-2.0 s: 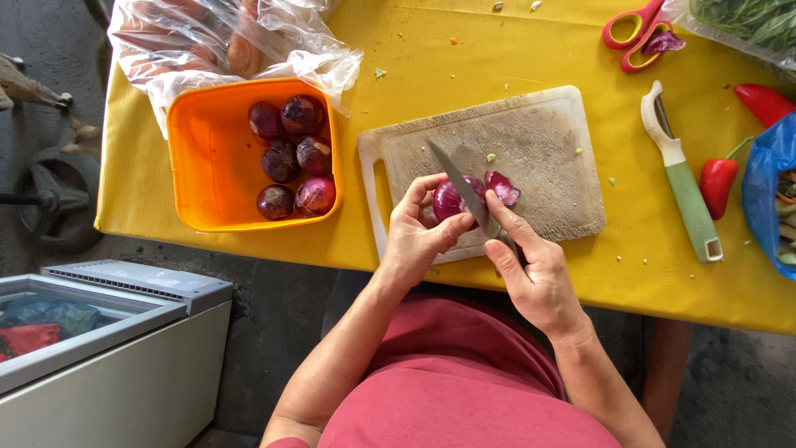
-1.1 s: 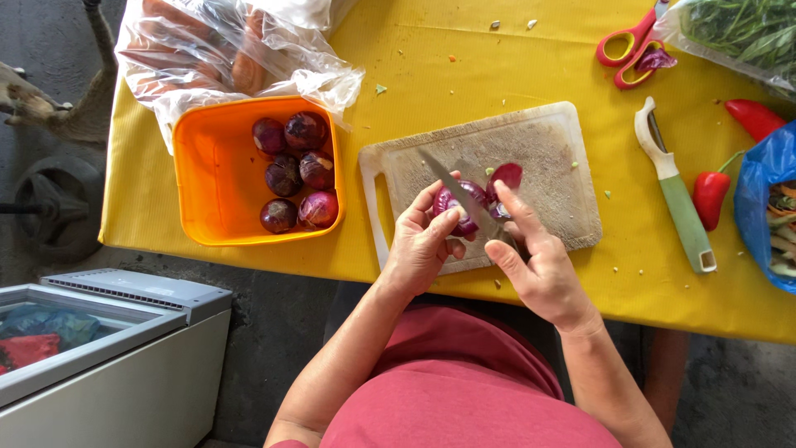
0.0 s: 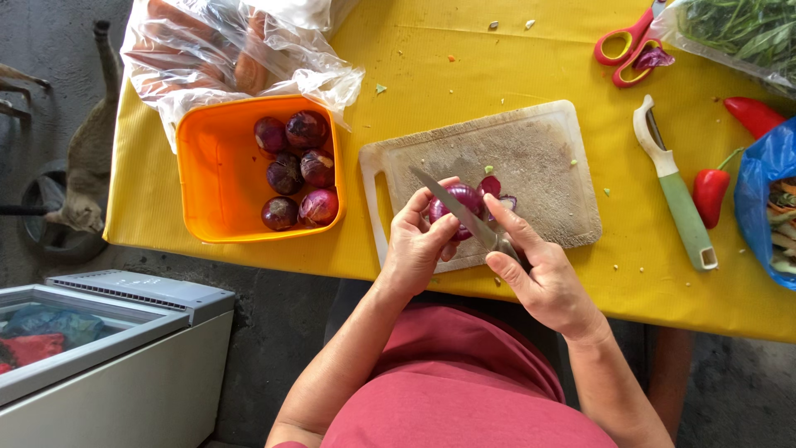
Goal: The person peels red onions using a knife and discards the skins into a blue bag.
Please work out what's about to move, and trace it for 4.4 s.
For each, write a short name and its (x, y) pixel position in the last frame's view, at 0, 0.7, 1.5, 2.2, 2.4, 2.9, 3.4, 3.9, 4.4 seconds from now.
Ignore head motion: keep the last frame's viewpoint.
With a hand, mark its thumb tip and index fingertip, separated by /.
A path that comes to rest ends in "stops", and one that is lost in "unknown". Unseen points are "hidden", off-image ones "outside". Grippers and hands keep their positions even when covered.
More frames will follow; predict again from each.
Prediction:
kitchen knife: (480, 230) (505, 222) (479, 227) (506, 220) (527, 212) (484, 225) (512, 213) (515, 211) (473, 232)
left hand: (458, 218)/(455, 182) (463, 216)/(454, 178) (461, 214)/(453, 169) (466, 230)/(456, 174) (451, 226)/(443, 168) (448, 209)/(455, 187) (442, 208)/(451, 179) (440, 202)/(455, 179) (435, 201)/(456, 185)
right hand: (488, 258)/(490, 201) (515, 238)/(500, 196) (483, 254)/(493, 193) (522, 235)/(499, 202) (537, 215)/(513, 202) (486, 252)/(496, 191) (515, 221)/(504, 188) (519, 218)/(510, 215) (473, 259)/(487, 200)

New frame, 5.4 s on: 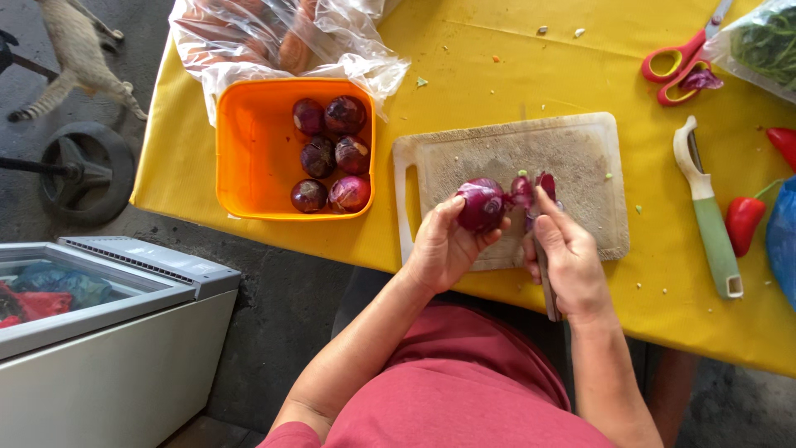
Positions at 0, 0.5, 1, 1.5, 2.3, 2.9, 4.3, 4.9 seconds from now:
kitchen knife: (536, 224) (507, 217) (522, 230) (501, 224) (541, 211) (503, 227) (492, 222) (500, 231)
large red onion: (479, 204) (480, 210) (483, 215) (479, 217) (489, 223) (473, 209) (471, 207) (484, 213)
left hand: (460, 197)/(487, 187) (475, 202)/(487, 190) (482, 211)/(491, 193) (481, 213)/(485, 196) (486, 236)/(498, 198) (463, 199)/(470, 183) (460, 198)/(462, 186) (475, 209)/(475, 190)
right hand: (539, 217)/(532, 190) (510, 243)/(511, 199) (527, 252)/(532, 194) (504, 247)/(512, 201) (543, 220)/(539, 191) (509, 254)/(548, 196) (491, 247)/(504, 201) (500, 255)/(523, 198)

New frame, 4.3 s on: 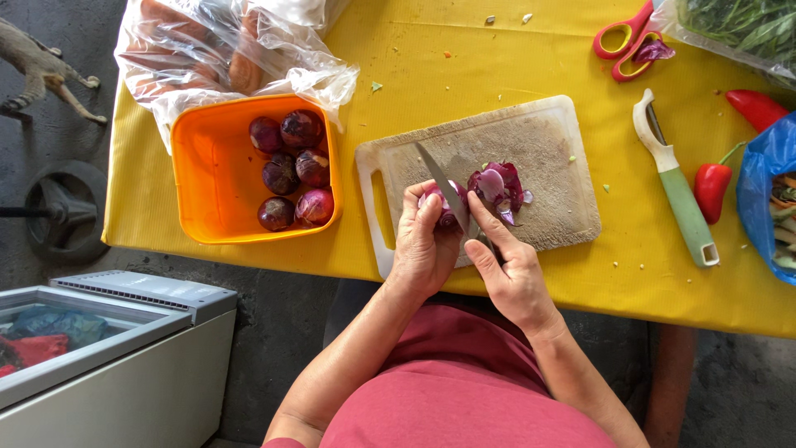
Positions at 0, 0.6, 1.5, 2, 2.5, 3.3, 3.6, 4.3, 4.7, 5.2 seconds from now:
kitchen knife: (464, 218) (475, 226) (528, 206) (484, 220) (497, 224) (484, 226) (489, 221) (526, 216) (485, 227) (478, 227)
large red onion: (445, 204) (458, 208) (469, 217) (466, 211) (463, 209) (465, 211) (464, 213) (470, 221) (461, 212) (461, 208)
left hand: (432, 197)/(434, 184) (449, 206)/(448, 187) (455, 212)/(465, 189) (462, 216)/(455, 190) (470, 224)/(453, 185) (474, 227)/(453, 193) (470, 226)/(453, 194) (454, 215)/(463, 186) (459, 218)/(454, 190) (476, 233)/(454, 182)
right hand: (467, 243)/(473, 195) (477, 249)/(495, 189) (537, 210)/(512, 186) (485, 245)/(501, 192) (503, 252)/(519, 192) (480, 246)/(496, 184) (492, 251)/(498, 201) (524, 223)/(522, 188) (493, 257)/(514, 197) (483, 257)/(496, 204)

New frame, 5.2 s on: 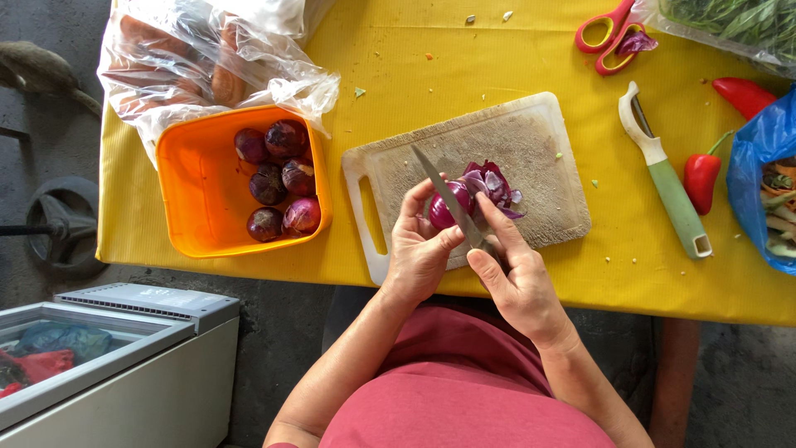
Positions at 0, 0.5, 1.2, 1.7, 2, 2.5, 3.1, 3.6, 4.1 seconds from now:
kitchen knife: (465, 224) (466, 214) (521, 215) (572, 212) (632, 224) (690, 237) outside outside (763, 320)
large red onion: (449, 205) (447, 208) (451, 202) (411, 77) (400, 87) stops
pile of red onion skins: (490, 188) (490, 188) (490, 188) (490, 188) (509, 187) (574, 191) outside outside outside
crumpled purple peel scrap: (637, 42) (637, 42) (637, 42) (637, 42) (637, 42) (637, 42) (637, 42) (643, 45) outside
left hand: (464, 231)/(440, 180) (469, 231)/(441, 183) (423, 194)/(459, 187) (412, 73)/(380, 50) (489, 201)/(499, 149) (586, 192)/(604, 175) outside (660, 74)/(679, 57) (782, 162)/outside
right hand: (471, 254)/(482, 200) (474, 249)/(474, 204) (522, 222)/(515, 186) (574, 221)/(604, 184) (627, 237)/(659, 207) (678, 248)/(704, 223) outside (778, 330)/outside (747, 323)/(768, 298)

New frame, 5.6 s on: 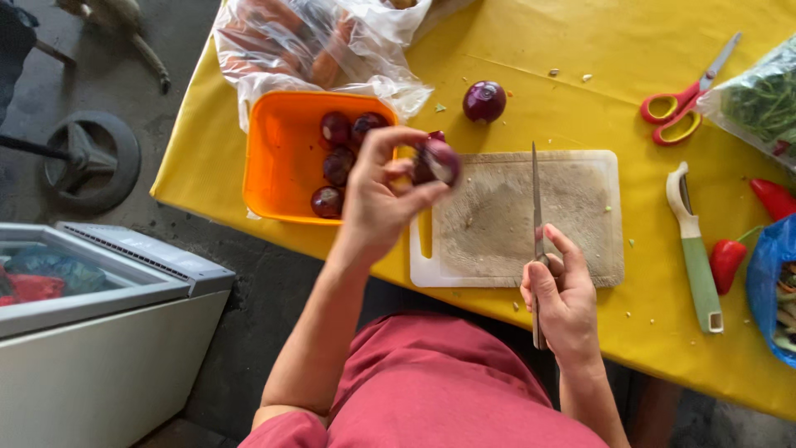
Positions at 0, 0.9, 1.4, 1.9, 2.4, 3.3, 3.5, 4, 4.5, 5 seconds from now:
kitchen knife: (537, 244) (518, 254) (522, 221) (534, 234) (516, 231) (547, 231) (533, 245) (528, 253) (509, 243) (515, 248)
small red onion: (434, 164) (500, 229) (503, 220) (500, 222) (489, 219) (493, 215) (492, 212) (493, 213) (499, 223) (501, 232)
left hand: (439, 188)/(415, 142) (495, 231)/(509, 214) (510, 235)/(504, 192) (491, 223)/(501, 201) (490, 221)/(487, 196) (479, 213)/(493, 187) (486, 218)/(492, 187) (499, 234)/(487, 184) (500, 240)/(501, 197) (491, 236)/(507, 219)
right hand: (534, 265)/(543, 229) (522, 278)/(530, 229) (521, 247)/(528, 214) (538, 243)/(529, 211) (520, 255)/(533, 208) (555, 237)/(536, 212) (540, 249)/(543, 208) (533, 247)/(523, 214) (509, 261)/(531, 203) (521, 271)/(531, 218)

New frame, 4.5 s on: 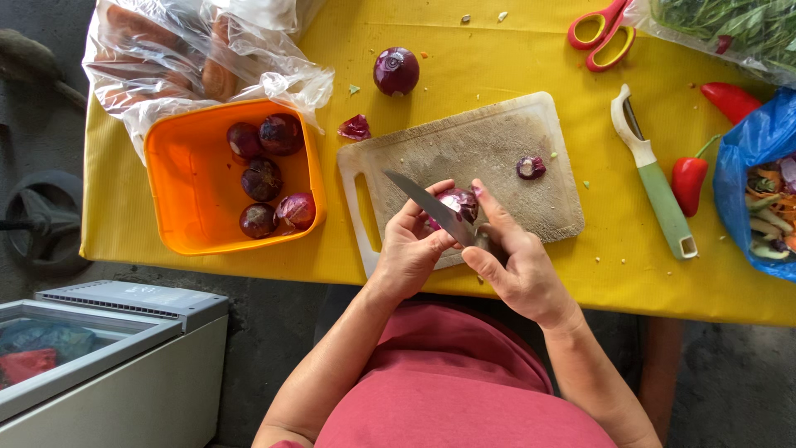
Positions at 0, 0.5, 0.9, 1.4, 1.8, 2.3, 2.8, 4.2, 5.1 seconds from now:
kitchen knife: (463, 233) (469, 237) (495, 205) (494, 230) (474, 227) (494, 207) (465, 232) (467, 231) (465, 212)
left hand: (455, 231)/(450, 183) (441, 231)/(460, 205) (452, 232)/(454, 189) (432, 205)/(448, 181) (439, 218)/(449, 189) (450, 226)/(458, 182) (461, 233)/(448, 179) (459, 231)/(439, 173) (456, 223)/(439, 173)
right hand: (464, 254)/(478, 184) (479, 261)/(480, 202) (513, 214)/(480, 193) (498, 231)/(504, 175) (483, 250)/(477, 191) (501, 220)/(491, 186) (473, 256)/(486, 191) (467, 252)/(487, 186) (472, 240)/(473, 198)

